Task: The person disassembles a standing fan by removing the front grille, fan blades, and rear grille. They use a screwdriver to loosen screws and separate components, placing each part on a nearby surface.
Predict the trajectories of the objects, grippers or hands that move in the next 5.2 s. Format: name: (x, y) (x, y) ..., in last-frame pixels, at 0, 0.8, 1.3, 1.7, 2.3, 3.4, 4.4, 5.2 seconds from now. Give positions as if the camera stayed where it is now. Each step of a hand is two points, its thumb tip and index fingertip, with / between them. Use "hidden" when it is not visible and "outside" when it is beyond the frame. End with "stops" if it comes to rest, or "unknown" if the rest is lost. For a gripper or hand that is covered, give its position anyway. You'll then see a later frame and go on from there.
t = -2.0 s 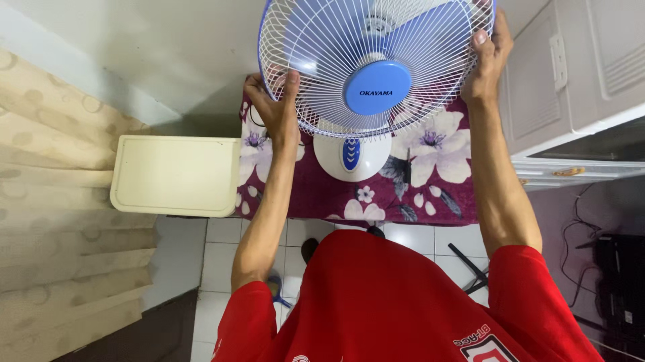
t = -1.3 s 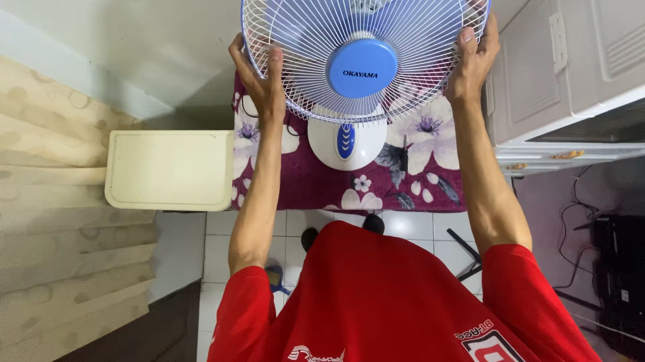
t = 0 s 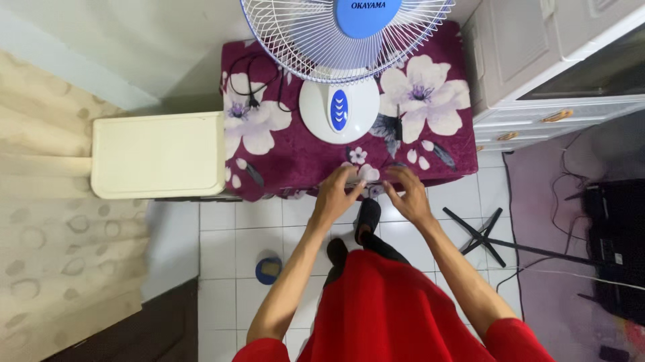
white and blue table fan: (349, 32) (349, 32) (349, 32) (349, 32) (349, 32) (363, 31) stops
blue plastic rim ring: (349, 5) (349, 5) (349, 5) (349, 5) (349, 5) outside outside outside
black-handled screwdriver: (398, 125) (398, 125) (417, 129) (462, 104) outside outside outside outside
left hand: (364, 182)/(355, 167) (403, 149)/(395, 139) (409, 144)/(405, 137) (427, 130)/(422, 119) outside outside outside outside
right hand: (385, 182)/(388, 171) (411, 158)/(409, 148) (419, 144)/(419, 136) (449, 114)/(445, 111) outside outside outside outside

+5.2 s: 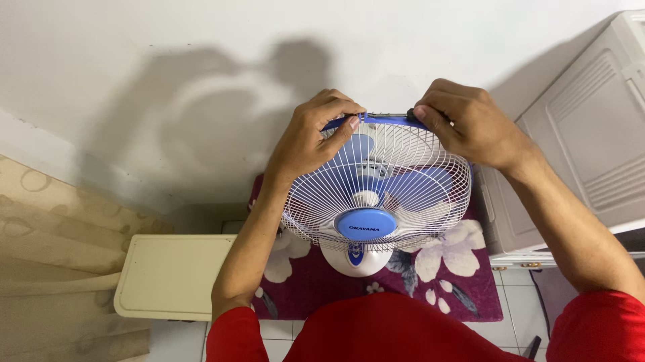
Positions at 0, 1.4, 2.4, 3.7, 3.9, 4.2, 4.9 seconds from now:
right hand: (415, 113)/(422, 118) (413, 119)/(421, 112) (410, 123)/(421, 111) (412, 120)/(424, 104) (417, 111)/(423, 109) (416, 117)/(428, 106) (414, 110)/(421, 109)

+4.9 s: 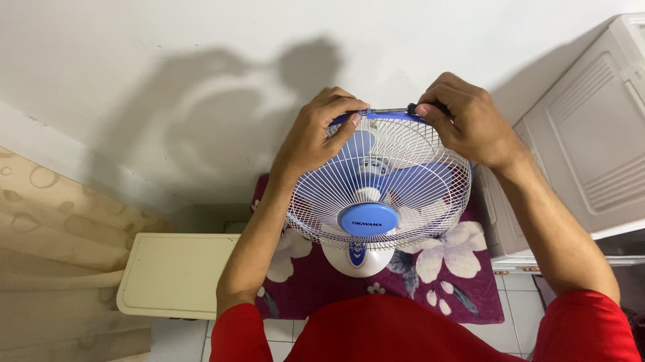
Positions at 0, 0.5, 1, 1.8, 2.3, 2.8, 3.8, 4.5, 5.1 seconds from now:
white wire front grille with blue badge: (369, 208) (369, 207) (370, 207) (370, 207) (368, 208) (367, 199) (386, 188) stops
blue plastic rim ring: (378, 175) (377, 174) (377, 174) (376, 173) (376, 175) (374, 167) (373, 193) stops
black-handled screwdriver: (411, 110) (410, 109) (409, 106) (409, 108) (409, 110) (462, 130) (383, 253) (367, 302) (384, 300)
left hand: (361, 118)/(366, 110) (359, 118)/(366, 109) (359, 116)/(365, 107) (359, 117)/(366, 108) (359, 118)/(365, 109) (352, 109)/(351, 94) (337, 250)/(332, 231) (369, 298)/(369, 290) (389, 303)/(386, 293)
right hand: (414, 110)/(420, 109) (412, 116)/(421, 107) (412, 118)/(423, 102) (412, 113)/(420, 103) (411, 117)/(420, 107) (415, 159)/(450, 124) (385, 257)/(389, 247) (374, 312)/(374, 291) (398, 300)/(395, 287)

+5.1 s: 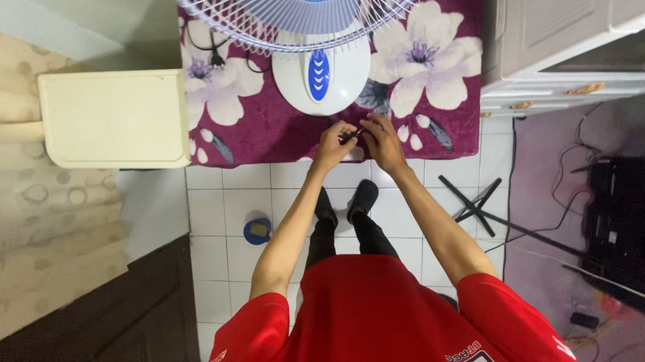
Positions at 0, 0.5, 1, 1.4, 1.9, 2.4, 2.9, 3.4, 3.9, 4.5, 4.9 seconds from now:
white and blue table fan: (314, 28) (314, 28) (314, 28) (314, 28) outside outside outside outside outside outside outside
white wire front grille with blue badge: (302, 15) (302, 15) (302, 15) (302, 15) outside outside outside outside outside outside outside
black-handled screwdriver: (350, 136) (360, 131) (356, 119) stops
left hand: (356, 140)/(354, 129) (353, 136)/(351, 124) (255, 83)/(252, 83) outside outside outside outside outside outside outside outside
right hand: (367, 135)/(365, 121) (372, 133)/(373, 123) (438, 68)/(441, 61) outside outside outside outside outside outside outside outside

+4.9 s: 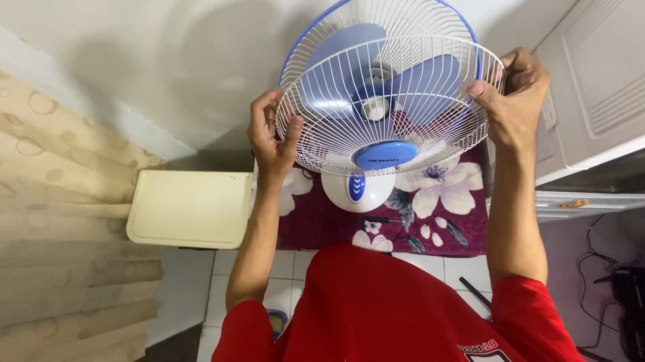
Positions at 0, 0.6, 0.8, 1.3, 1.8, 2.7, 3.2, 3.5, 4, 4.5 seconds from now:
white wire front grille with blue badge: (387, 133) (362, 193) (326, 226) (243, 257) (218, 231) (180, 195) (187, 195) (187, 193) (170, 198) (170, 198)
left hand: (299, 116)/(281, 93) (264, 160)/(266, 191) (240, 202)/(237, 227) (182, 283)/(164, 264) (202, 288)/(167, 273) (173, 245)/(155, 239) (178, 234)/(165, 229) (179, 233)/(166, 228) (171, 235)/(150, 222) (181, 215)/(160, 191)
right hand: (476, 86)/(492, 83) (477, 139)/(462, 166) (417, 186)/(406, 186) (335, 256)/(330, 229) (283, 233)/(291, 207) (236, 205)/(238, 190) (235, 204)/(239, 192) (230, 205)/(236, 191) (216, 214)/(224, 198) (213, 211)/(215, 188)

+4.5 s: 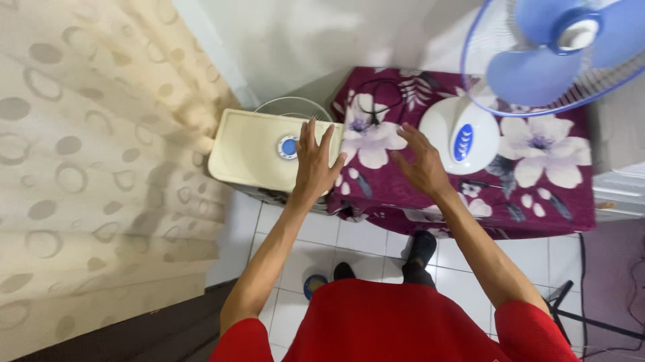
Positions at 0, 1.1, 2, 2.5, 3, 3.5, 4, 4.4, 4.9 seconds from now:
blue plastic rim ring: (564, 35) (564, 35) (559, 40) (561, 42) (567, 43) (575, 47) (543, 92) (462, 114) (341, 142)
left hand: (346, 156)/(332, 127) (590, 9)/outside outside outside outside outside (600, 7)/outside (437, 53)/(428, 46) (254, 147)/(257, 140)
right hand: (392, 155)/(398, 131) outside outside outside outside outside outside (576, 104)/(588, 74) (433, 169)/(437, 146)

